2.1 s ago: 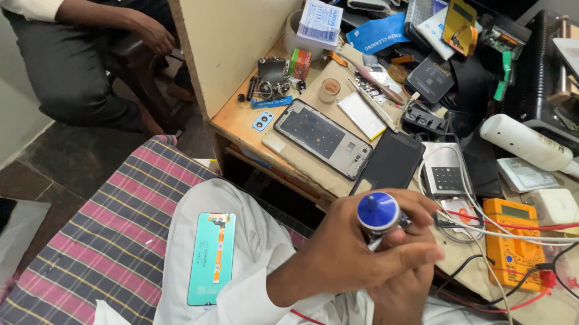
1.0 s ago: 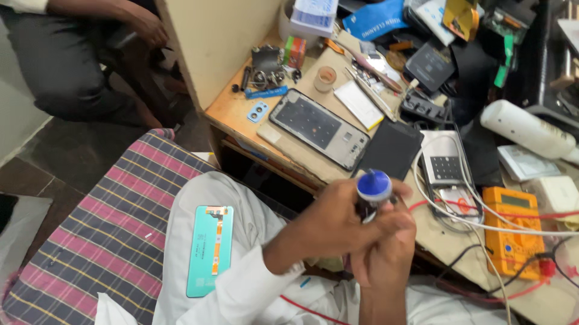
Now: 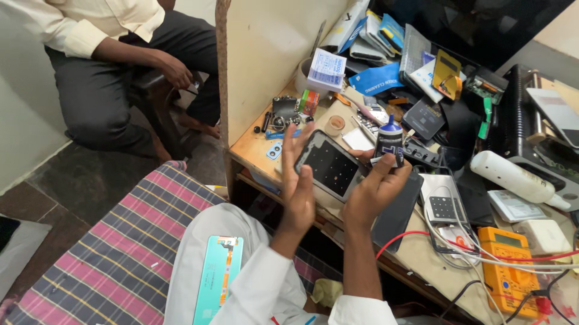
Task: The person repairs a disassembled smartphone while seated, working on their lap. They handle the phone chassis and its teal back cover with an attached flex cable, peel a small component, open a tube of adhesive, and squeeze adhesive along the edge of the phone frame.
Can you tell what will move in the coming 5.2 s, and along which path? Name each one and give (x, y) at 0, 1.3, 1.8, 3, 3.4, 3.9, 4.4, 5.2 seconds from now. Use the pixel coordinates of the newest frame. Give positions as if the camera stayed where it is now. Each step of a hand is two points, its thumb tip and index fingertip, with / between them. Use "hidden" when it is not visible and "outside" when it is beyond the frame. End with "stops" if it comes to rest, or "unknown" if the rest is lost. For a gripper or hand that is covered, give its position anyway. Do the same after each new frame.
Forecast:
black adhesive tube with blue nozzle: (390, 144) (416, 257) (417, 262) (431, 277) (430, 279) (436, 281) (437, 281) (449, 288)
gray and black phone chassis: (333, 168) (335, 278) (334, 280) stops
left hand: (308, 168)/(289, 126) (286, 216)/(366, 211) (286, 220)/(365, 214) (285, 223)/(364, 220) (284, 223)/(363, 220) (284, 223)/(364, 220) (292, 224)/(364, 224) (290, 223)/(364, 223)
right hand: (393, 156)/(384, 156) (419, 253)/(427, 229) (422, 272)/(428, 247) (443, 295)/(447, 260) (441, 284)/(436, 252) (452, 295)/(443, 258) (452, 297)/(443, 259) (470, 285)/(449, 267)

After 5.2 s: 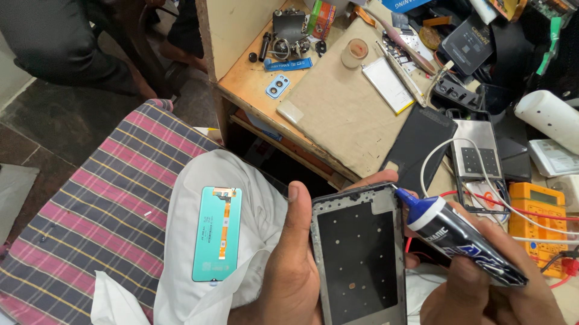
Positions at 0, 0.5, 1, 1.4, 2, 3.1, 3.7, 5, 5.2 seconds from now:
black adhesive tube with blue nozzle: (460, 239) (466, 242) (462, 242) (456, 182) (369, 148) (357, 150) (359, 147) (363, 142) (366, 142)
gray and black phone chassis: (358, 264) (356, 262) (352, 258) (329, 149) (350, 130) stops
left hand: (298, 178)/(391, 178) (295, 179)/(388, 176) (292, 177)/(383, 175) (288, 151)/(288, 86) (346, 193)/(269, 124) (344, 198)/(274, 124) stops
right hand: (486, 239)/(462, 218) (492, 247)/(472, 222) (470, 261)/(471, 226) (473, 196)/(470, 178) (376, 151)/(385, 137) (360, 149)/(368, 138) (361, 147)/(368, 135) (366, 141)/(375, 131) (367, 141)/(377, 130)

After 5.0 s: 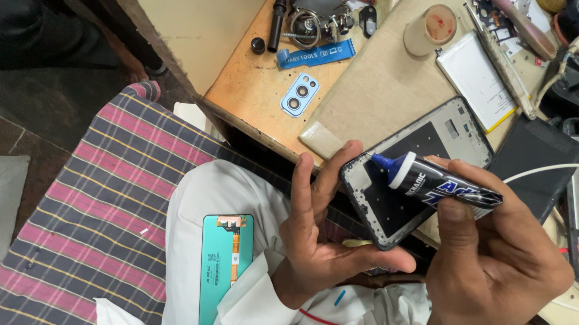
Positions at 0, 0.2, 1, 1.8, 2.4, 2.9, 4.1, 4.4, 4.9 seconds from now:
black adhesive tube with blue nozzle: (439, 184) (442, 183) (445, 178) (452, 175) (474, 172) (453, 174) (457, 172) (459, 169) (462, 166)
right hand: (447, 188)/(458, 164) (448, 187)/(460, 164) (452, 180)/(465, 160) (458, 175)/(473, 155) (476, 179)/(486, 163) (462, 178)/(471, 155) (463, 170)/(473, 153) (465, 169)/(478, 151) (469, 166)/(484, 149)

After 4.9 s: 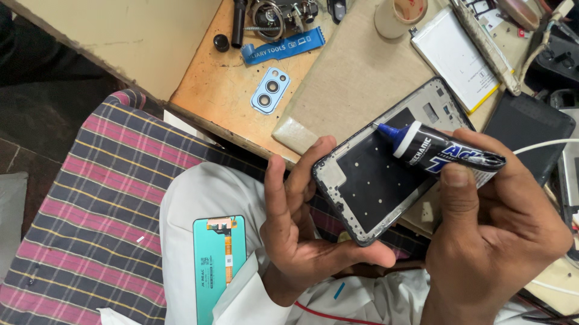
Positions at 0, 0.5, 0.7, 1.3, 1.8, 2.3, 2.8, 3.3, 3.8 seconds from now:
black adhesive tube with blue nozzle: (444, 154) (447, 150) (450, 149) (452, 144) (454, 141) (458, 139) (467, 134) (460, 135) (459, 134)
right hand: (450, 154)/(465, 135) (452, 150)/(468, 131) (456, 146)/(469, 130) (457, 143)/(470, 127) (461, 142)/(474, 122) (463, 139)/(477, 119) (475, 137)/(482, 125) (466, 138)/(477, 120) (464, 137)/(477, 118)

